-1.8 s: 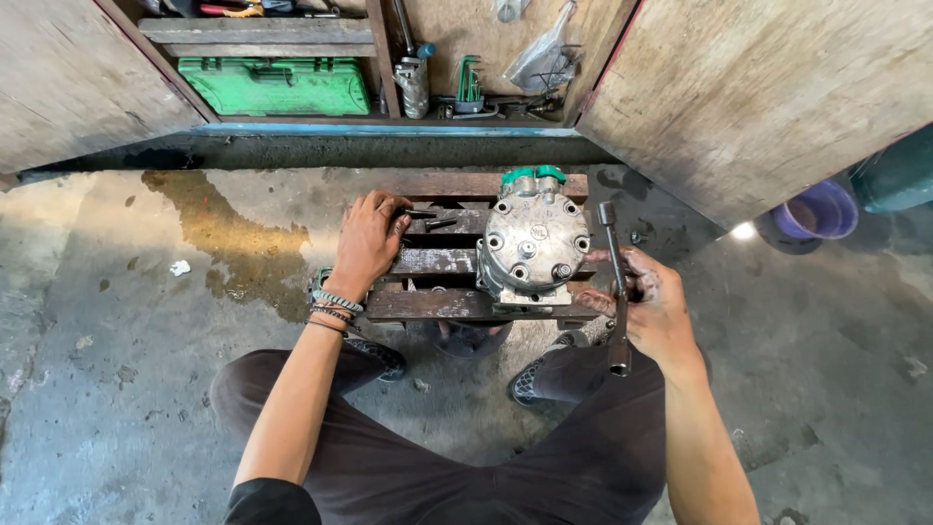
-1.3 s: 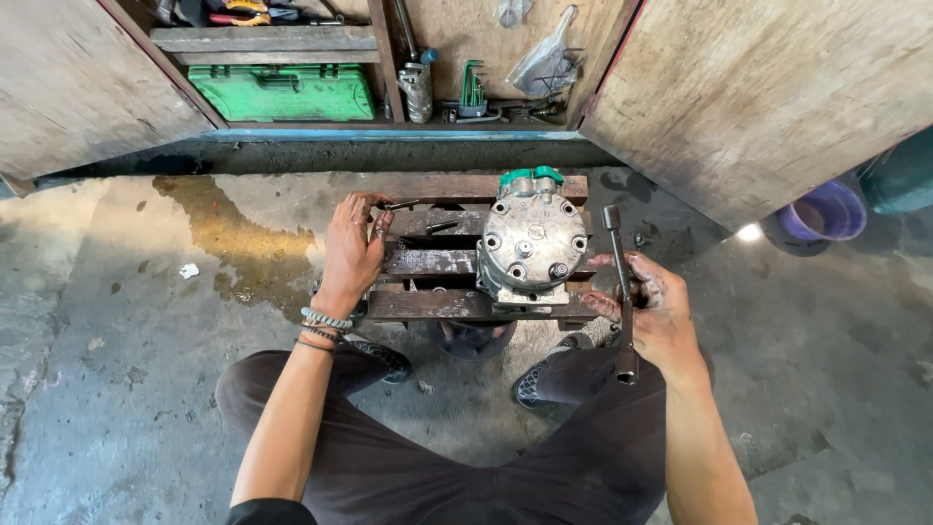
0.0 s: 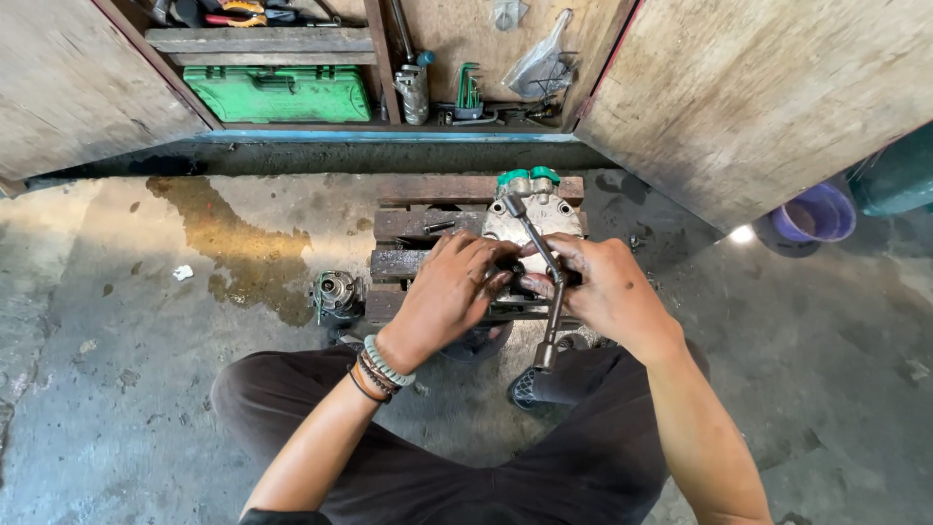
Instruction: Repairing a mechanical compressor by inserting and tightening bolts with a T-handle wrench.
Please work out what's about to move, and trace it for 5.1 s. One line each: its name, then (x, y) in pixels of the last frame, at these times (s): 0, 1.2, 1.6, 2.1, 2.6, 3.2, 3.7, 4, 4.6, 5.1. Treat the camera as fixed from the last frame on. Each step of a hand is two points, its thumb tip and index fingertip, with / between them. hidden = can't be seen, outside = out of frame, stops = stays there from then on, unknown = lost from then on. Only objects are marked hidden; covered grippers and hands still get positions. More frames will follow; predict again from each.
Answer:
Y-shaped socket wrench: (558, 280) (531, 274) (532, 273) (532, 283) (530, 285) (537, 278) (542, 277) (556, 271) (566, 271) (574, 281)
left hand: (508, 278)/(508, 252) (504, 288)/(492, 247) (504, 286)/(483, 245) (509, 288)/(473, 238) (506, 285)/(474, 239) (509, 285)/(480, 242) (408, 250)/(410, 231) (375, 242)/(387, 233) (385, 243)/(414, 240) (383, 244)/(411, 243)
right hand: (529, 279)/(529, 250) (555, 272)/(536, 254) (545, 272)/(532, 254) (548, 280)/(526, 250) (557, 283)/(526, 256) (550, 284)/(534, 252) (518, 283)/(533, 254) (523, 281)/(533, 249) (535, 288)/(542, 254) (557, 296)/(550, 254)

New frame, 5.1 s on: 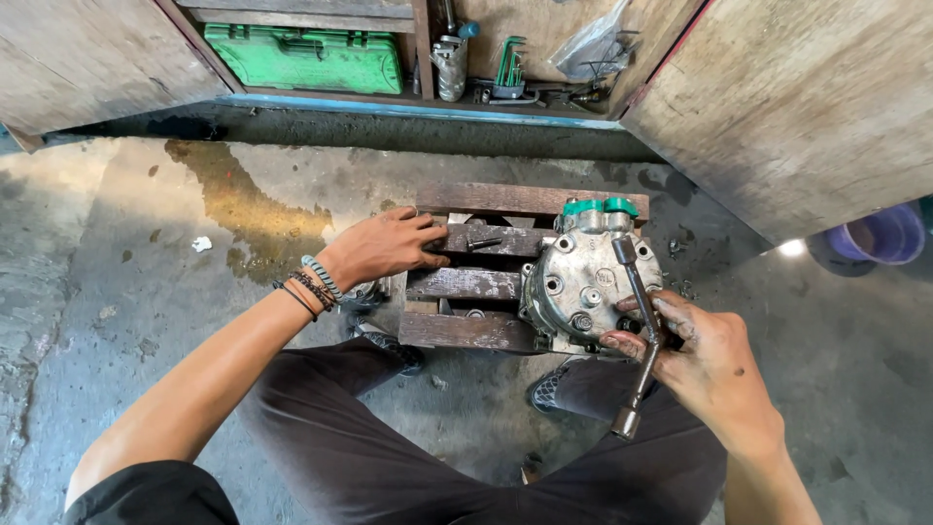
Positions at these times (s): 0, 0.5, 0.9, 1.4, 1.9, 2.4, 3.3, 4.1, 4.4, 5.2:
Y-shaped socket wrench: (655, 337) (654, 339) (651, 339) (655, 338) (669, 337) (676, 344) (573, 288) (744, 190) (664, 206) (627, 209)
long dark bolt: hidden hidden hidden (434, 260) (459, 291) (534, 276) (529, 282) (551, 276) stops
left hand: (416, 253)/(448, 252) (415, 260)/(442, 251) (412, 264)/(441, 254) (399, 258)/(427, 245) (473, 298)/(474, 272) (534, 279)/(542, 252) (541, 294)/(534, 263) (567, 299)/(546, 267) (561, 274)/(551, 265) (573, 286)/(570, 250)
right hand: (630, 351)/(627, 303) (619, 355)/(635, 306) (638, 359)/(633, 307) (632, 356)/(633, 308) (626, 347)/(641, 306) (630, 349)/(649, 312) (606, 283)/(569, 266) (717, 213)/(718, 181) (659, 208)/(661, 201) (621, 221)/(628, 228)

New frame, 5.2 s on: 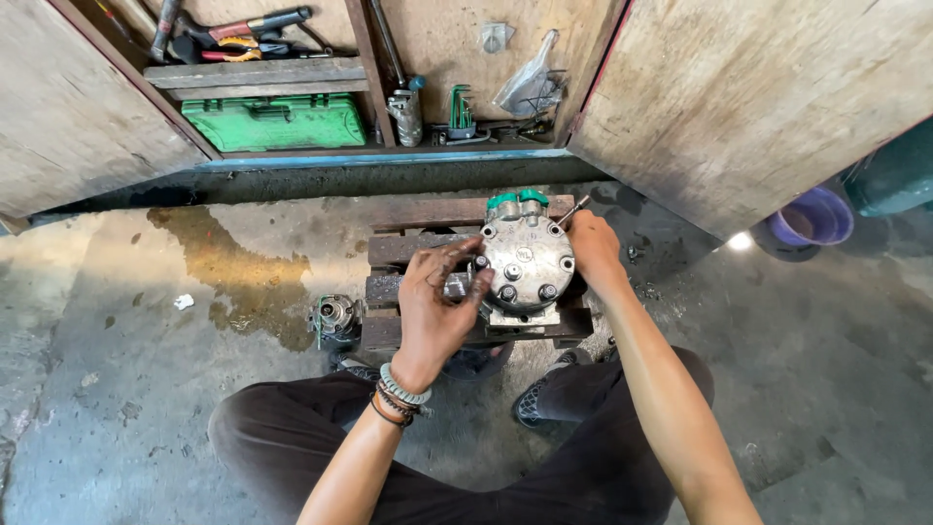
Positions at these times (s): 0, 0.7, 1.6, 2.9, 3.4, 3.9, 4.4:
long dark bolt: (428, 251) (428, 251) (428, 251) (428, 251) (423, 239) (454, 217) (484, 222)
left hand: (493, 269)/(485, 238) (477, 280)/(465, 236) (521, 330)/(476, 258) (422, 262)/(413, 240) (421, 243)/(416, 233) (464, 222)/(468, 196) (466, 241)/(464, 213)
right hand: (564, 228)/(573, 235) (560, 214)/(555, 205) (492, 271)/(504, 258) (494, 219)/(532, 219) (528, 215)/(521, 202) (460, 220)/(465, 207) (481, 214)/(483, 204)

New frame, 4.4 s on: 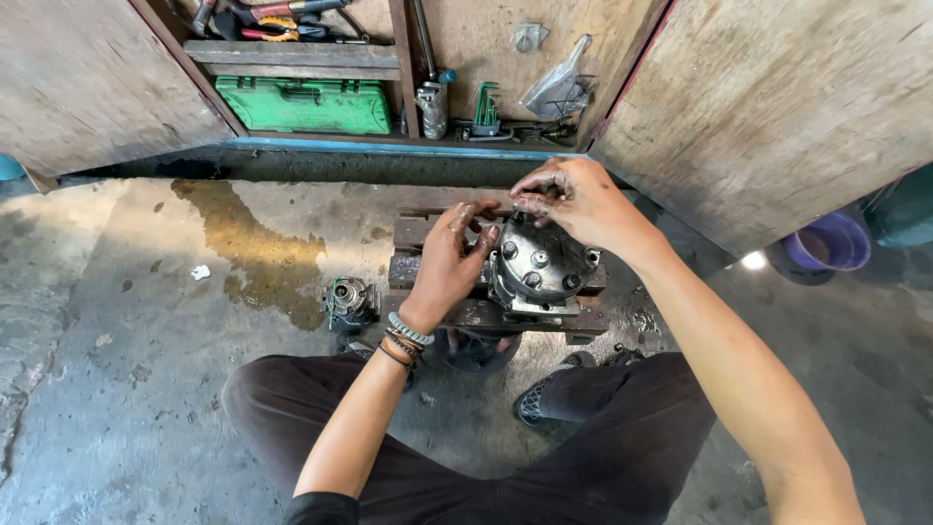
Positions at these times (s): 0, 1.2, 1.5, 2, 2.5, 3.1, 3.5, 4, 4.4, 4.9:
long dark bolt: hidden hidden hidden hidden hidden (403, 238) (373, 247) (332, 259) stops
left hand: (498, 231)/(498, 203) (494, 258)/(500, 241) (495, 261)/(500, 247) (477, 256)/(482, 244) (415, 247)/(419, 227) (408, 245)/(409, 235) (407, 244)/(395, 251) (413, 245)/(394, 254) (409, 246)/(397, 248) (396, 241)/(394, 246)
right hand: (515, 205)/(517, 197) (522, 229)/(519, 218) (529, 220)/(537, 218) (524, 221)/(542, 206) (518, 215)/(534, 194) (512, 205)/(537, 201) (535, 187)/(573, 205) (551, 202)/(586, 219) (568, 207)/(600, 230) (572, 193)/(599, 226)

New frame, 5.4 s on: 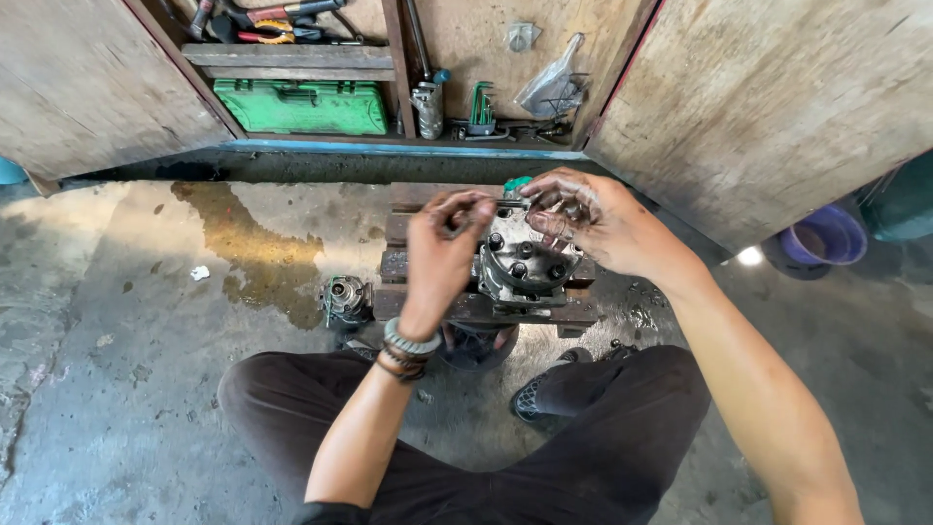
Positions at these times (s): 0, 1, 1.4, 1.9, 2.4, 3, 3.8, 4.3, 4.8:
long dark bolt: (507, 203) (571, 215) (575, 217) (574, 213) (579, 203) (586, 191) stops
small wooden stool: hidden hidden hidden hidden hidden hidden hidden (497, 452) (503, 433)
left hand: (494, 208)/(493, 200) (546, 291)/(510, 204) (549, 291)/(512, 205) (550, 289)/(514, 204) (552, 290)/(516, 206) (544, 296)/(497, 206) (526, 395)/(524, 373) (515, 471)/(514, 466) (532, 457)/(520, 467)
right hand: (530, 215)/(519, 198) (575, 222)/(575, 211) (577, 217)/(585, 208) (564, 206)/(604, 210) (575, 221)/(595, 215) (595, 187)/(625, 222) (674, 290)/(672, 287) (658, 310)/(668, 305) (582, 367)/(586, 365)

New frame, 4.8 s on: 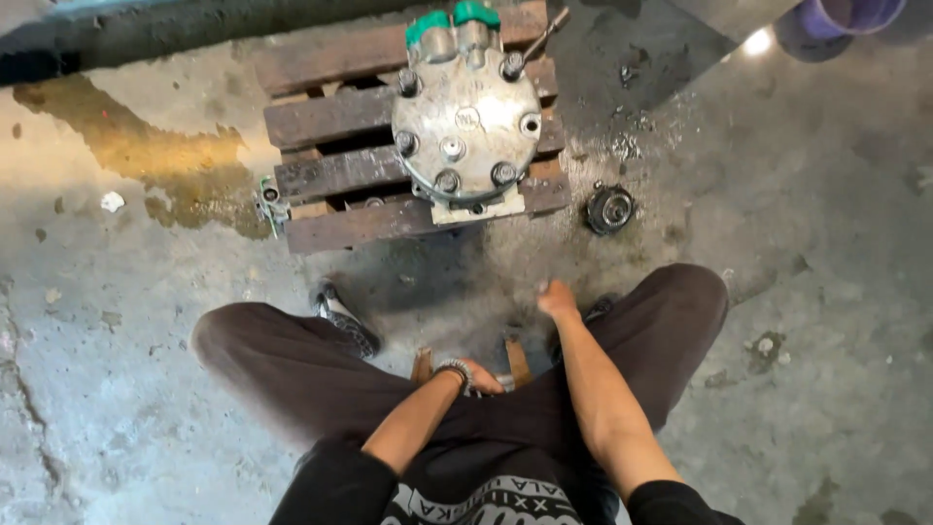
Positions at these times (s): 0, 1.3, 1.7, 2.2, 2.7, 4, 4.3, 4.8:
long dark bolt: hidden hidden hidden hidden hidden (512, 188) (499, 207) (494, 208)
small wooden stool: (471, 375) hidden hidden hidden hidden outside stops
left hand: (502, 393)/(494, 402) (491, 356)/(486, 357) (481, 345)/(480, 346) (485, 343)/(485, 344) (483, 342)/(484, 336) (450, 301)/(386, 232) (468, 289)/(397, 198) (459, 276)/(413, 188)
right hand: (542, 292)/(546, 289) (510, 364)/(508, 370) (505, 364)/(502, 370) (502, 361)/(501, 369) (585, 302)/(586, 301) (508, 197)/(507, 176) (509, 209)/(495, 196) (520, 212)/(511, 204)

